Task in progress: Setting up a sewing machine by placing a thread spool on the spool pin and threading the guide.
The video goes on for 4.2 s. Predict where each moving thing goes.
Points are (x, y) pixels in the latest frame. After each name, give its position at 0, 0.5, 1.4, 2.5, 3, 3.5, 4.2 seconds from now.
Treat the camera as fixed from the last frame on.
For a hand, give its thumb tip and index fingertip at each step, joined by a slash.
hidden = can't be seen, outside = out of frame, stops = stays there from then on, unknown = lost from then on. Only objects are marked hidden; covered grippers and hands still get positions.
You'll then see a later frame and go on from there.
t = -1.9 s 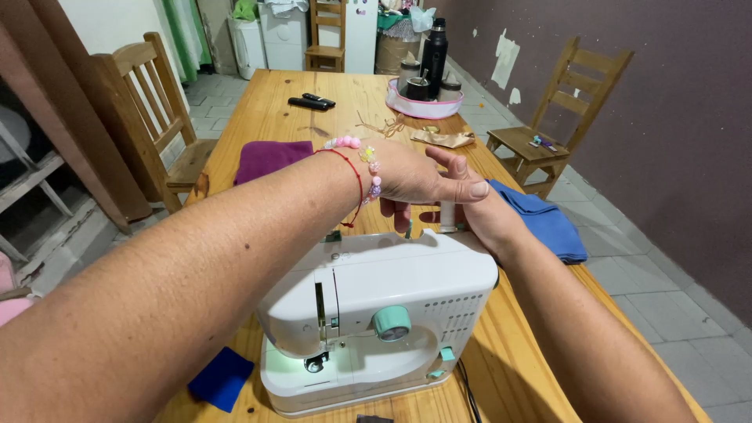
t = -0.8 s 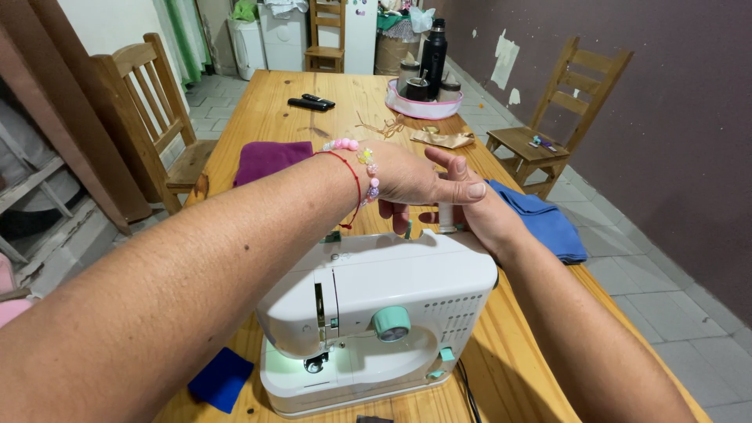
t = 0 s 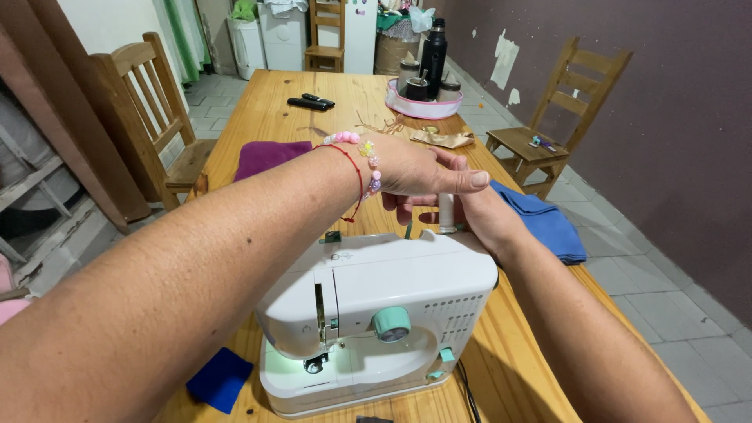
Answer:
left hand: (494, 177)/(430, 171) (490, 174)/(429, 199) (496, 170)/(436, 196) (477, 165)/(412, 194) (480, 166)/(417, 200) (403, 194)/(390, 209) (471, 155)/(421, 191)

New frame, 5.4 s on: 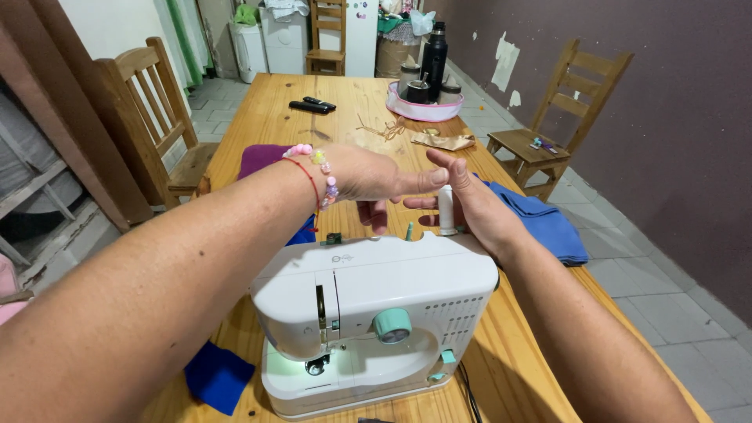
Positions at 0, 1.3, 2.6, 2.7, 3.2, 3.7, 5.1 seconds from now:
left hand: (456, 168)/(396, 209) (478, 156)/(439, 194) (481, 138)/(435, 191) (496, 137)/(448, 190) (462, 151)/(417, 199) (408, 160)/(369, 207) (458, 149)/(413, 199)
right hand: (460, 153)/(429, 152) (456, 157)/(418, 162) (452, 152)/(414, 159) (454, 155)/(419, 159) (460, 152)/(427, 154) (464, 151)/(429, 152) (493, 145)/(411, 174)

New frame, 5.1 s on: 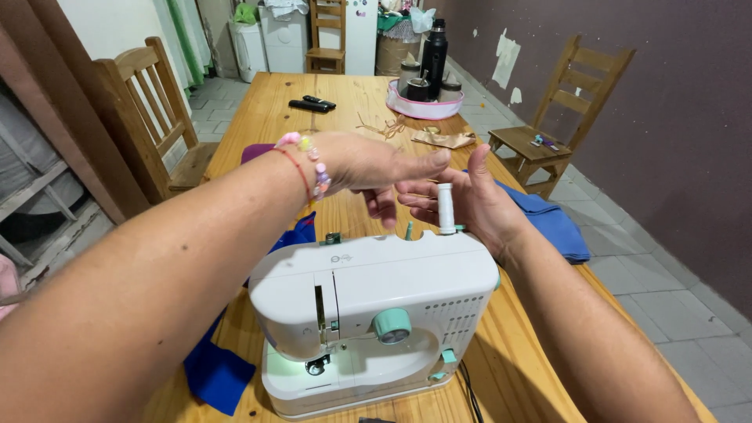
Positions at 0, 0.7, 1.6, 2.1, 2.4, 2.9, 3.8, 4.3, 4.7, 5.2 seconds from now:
left hand: (457, 150)/(412, 199) (425, 146)/(387, 196) (469, 145)/(448, 189) (418, 159)/(380, 205) (415, 150)/(378, 198) (469, 129)/(425, 182) (417, 162)/(379, 208) (447, 134)/(409, 186) (479, 119)/(434, 172) (463, 147)/(413, 199)

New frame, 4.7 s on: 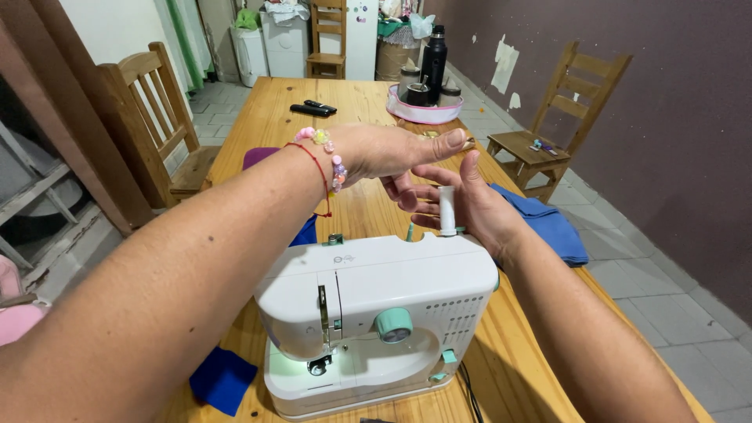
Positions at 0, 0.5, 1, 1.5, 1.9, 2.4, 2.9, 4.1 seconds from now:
left hand: (478, 125)/(434, 176) (463, 152)/(414, 202) (415, 149)/(379, 197) (477, 126)/(434, 184) (468, 149)/(423, 200) (402, 157)/(369, 203) (440, 131)/(402, 186) (416, 167)/(376, 209)
right hand: (479, 152)/(412, 173) (483, 149)/(407, 171) (483, 144)/(405, 176) (485, 148)/(406, 179) (487, 145)/(401, 189) (487, 144)/(399, 192) stops

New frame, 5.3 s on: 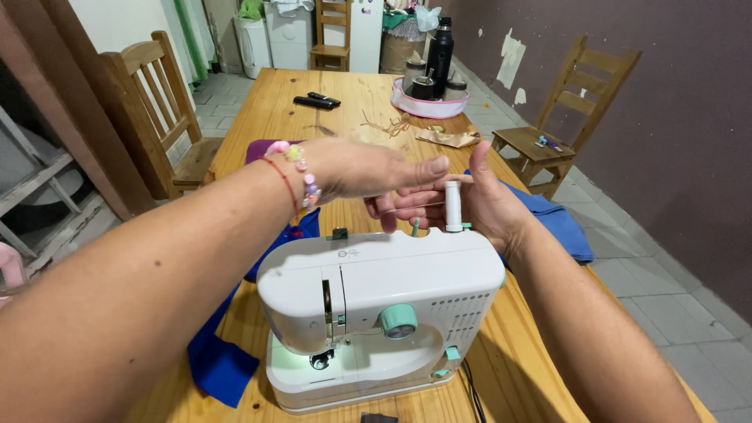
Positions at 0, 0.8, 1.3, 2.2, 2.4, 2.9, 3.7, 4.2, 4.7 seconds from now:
left hand: (460, 159)/(412, 205) (448, 124)/(406, 178) (489, 125)/(443, 177) (440, 161)/(396, 205) (433, 164)/(389, 210) (468, 135)/(418, 186) (485, 147)/(445, 198) (431, 162)/(388, 209) (469, 153)/(420, 199)

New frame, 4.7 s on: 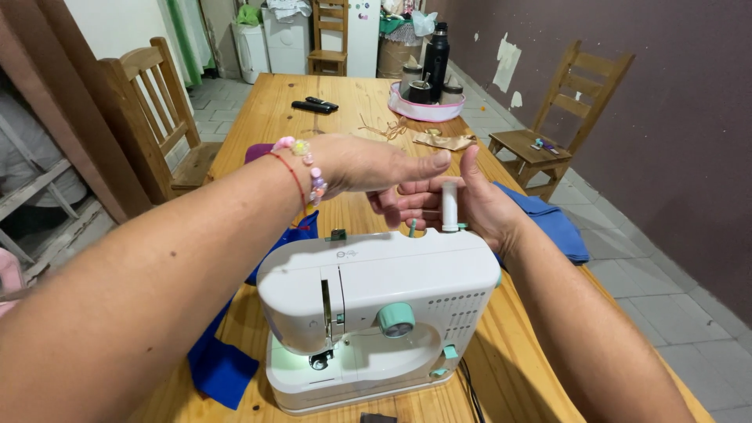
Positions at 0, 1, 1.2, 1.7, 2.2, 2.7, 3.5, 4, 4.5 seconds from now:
left hand: (464, 154)/(418, 200) (468, 154)/(422, 203) (437, 162)/(395, 204) (422, 174)/(379, 214) (472, 147)/(435, 203) (496, 161)/(443, 212) (422, 170)/(378, 208) (472, 148)/(423, 190) (486, 153)/(439, 189)

